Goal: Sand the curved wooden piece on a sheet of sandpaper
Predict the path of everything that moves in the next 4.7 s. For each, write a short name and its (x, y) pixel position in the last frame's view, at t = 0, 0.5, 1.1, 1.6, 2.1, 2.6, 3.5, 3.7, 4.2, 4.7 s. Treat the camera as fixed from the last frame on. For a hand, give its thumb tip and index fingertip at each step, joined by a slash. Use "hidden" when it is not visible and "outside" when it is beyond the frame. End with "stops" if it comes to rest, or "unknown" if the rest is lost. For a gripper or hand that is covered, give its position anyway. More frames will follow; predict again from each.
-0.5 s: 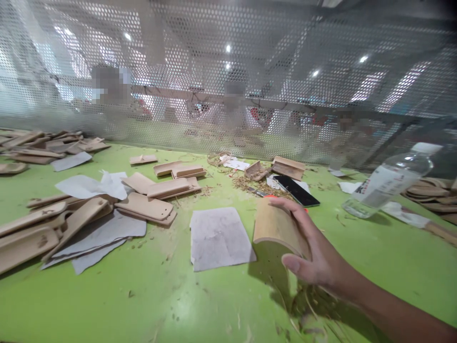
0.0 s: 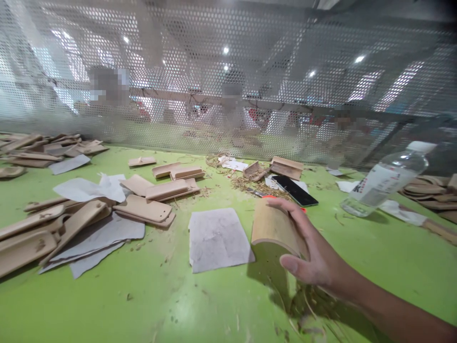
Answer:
curved wooden piece: (275, 230) (277, 230) (246, 263) (250, 278) (250, 259) (251, 276) (244, 257) (247, 239) (249, 285) (246, 246)
pale grey sandpaper sheet: (218, 239) (218, 239) (214, 249) (213, 255) (215, 254) (212, 254) (215, 255) stops
right hand: (275, 260)/(270, 205) (277, 257)/(269, 205) (259, 332)/(227, 248) (267, 326)/(226, 256) (254, 305)/(231, 251) (255, 340)/(229, 282) (234, 289)/(225, 253) (234, 289)/(227, 256) (246, 322)/(227, 280) (235, 272)/(228, 245)

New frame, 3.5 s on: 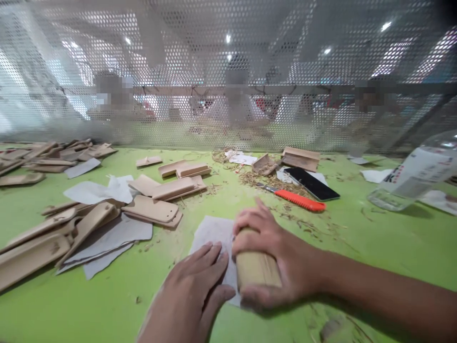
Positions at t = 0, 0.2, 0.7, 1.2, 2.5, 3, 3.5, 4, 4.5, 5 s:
curved wooden piece: (256, 259) (258, 240) (262, 291) (257, 247) (264, 276) (267, 282) (258, 236) (267, 284) (259, 235) (263, 279)
left hand: (225, 285)/(232, 256) (225, 284)/(231, 255) (214, 281)/(236, 257) (218, 281)/(234, 256) (219, 278)/(233, 256) (217, 280)/(232, 256) (217, 280)/(234, 258) (214, 278)/(231, 255) (210, 286)/(232, 259) (201, 293)/(230, 259)
right hand: (246, 294)/(234, 254) (246, 294)/(236, 258) (260, 332)/(237, 285) (245, 275)/(237, 246) (251, 285)/(243, 257) (257, 326)/(237, 281) (239, 248)/(242, 235) outside/(237, 281) (244, 273)/(241, 239) (252, 323)/(237, 282)

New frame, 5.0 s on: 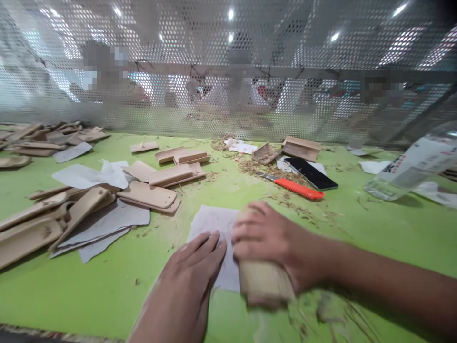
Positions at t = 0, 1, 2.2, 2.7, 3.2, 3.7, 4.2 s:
curved wooden piece: (261, 264) (261, 245) (261, 291) (260, 247) (256, 230) (253, 268) (249, 266)
left hand: (200, 277)/(229, 245) (200, 274)/(229, 243) (203, 274)/(230, 244) (199, 270)/(233, 243) (200, 265)/(232, 244) stops
right hand: (250, 303)/(236, 266) (246, 287)/(239, 256) (259, 319)/(237, 277) (243, 279)/(237, 251) (239, 272)/(232, 244) (255, 330)/(228, 259) (247, 309)/(231, 263)

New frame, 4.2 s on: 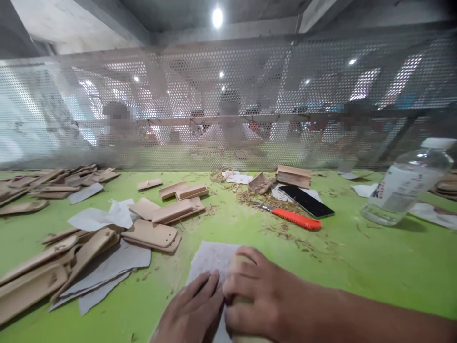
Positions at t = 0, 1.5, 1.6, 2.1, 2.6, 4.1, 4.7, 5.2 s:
curved wooden piece: (251, 310) hidden (251, 279) (260, 234) (259, 242) (237, 261) (245, 281) (236, 261)
pale grey sandpaper sheet: (221, 287) (219, 284) (219, 284) (220, 284) (221, 283) (216, 314) stops
right hand: outside/(233, 307) (237, 328)/(234, 306) (236, 310)/(234, 283) (256, 196)/(245, 219) (249, 227)/(239, 244) (235, 263)/(237, 263) (249, 262)/(222, 288) (253, 273)/(230, 257)

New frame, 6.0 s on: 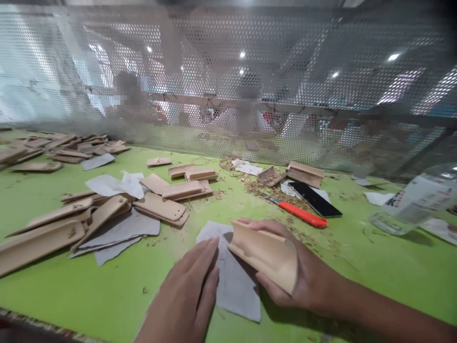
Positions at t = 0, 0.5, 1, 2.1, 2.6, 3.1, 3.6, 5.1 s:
curved wooden piece: (263, 254) (265, 251) (258, 256) (271, 264) (269, 247) (267, 246) (267, 257) (261, 229)
pale grey sandpaper sheet: (227, 267) (230, 266) (231, 267) (231, 264) (231, 265) (229, 265) (231, 265) (234, 239)
left hand: (214, 275)/(223, 245) (218, 278)/(225, 254) (219, 279)/(226, 249) (218, 276)/(227, 254) (216, 274)/(228, 255) (215, 274)/(225, 256) (220, 276)/(226, 251) (235, 269)/(234, 213)
right hand: (261, 281)/(251, 226) (255, 275)/(247, 226) (265, 257)/(243, 237) (282, 251)/(254, 241) (280, 276)/(262, 228) (271, 254)/(251, 229) (266, 281)/(251, 238) (252, 240)/(257, 226)

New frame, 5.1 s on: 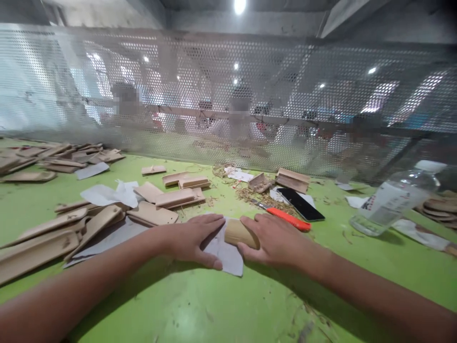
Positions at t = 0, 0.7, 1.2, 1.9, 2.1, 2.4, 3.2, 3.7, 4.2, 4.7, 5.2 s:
curved wooden piece: (248, 234) (243, 235) (242, 236) (244, 254) (246, 253) (247, 250) (248, 239) (243, 252) (248, 232) (243, 259) (249, 234)
right hand: (239, 246)/(245, 232) (233, 242)/(237, 231) (227, 247)/(236, 233) (231, 262)/(231, 240) (232, 259)/(232, 235) (234, 257)/(232, 233) (232, 246)/(232, 224) (230, 256)/(233, 229) (229, 248)/(233, 225) (229, 263)/(221, 231) (232, 249)/(229, 223)

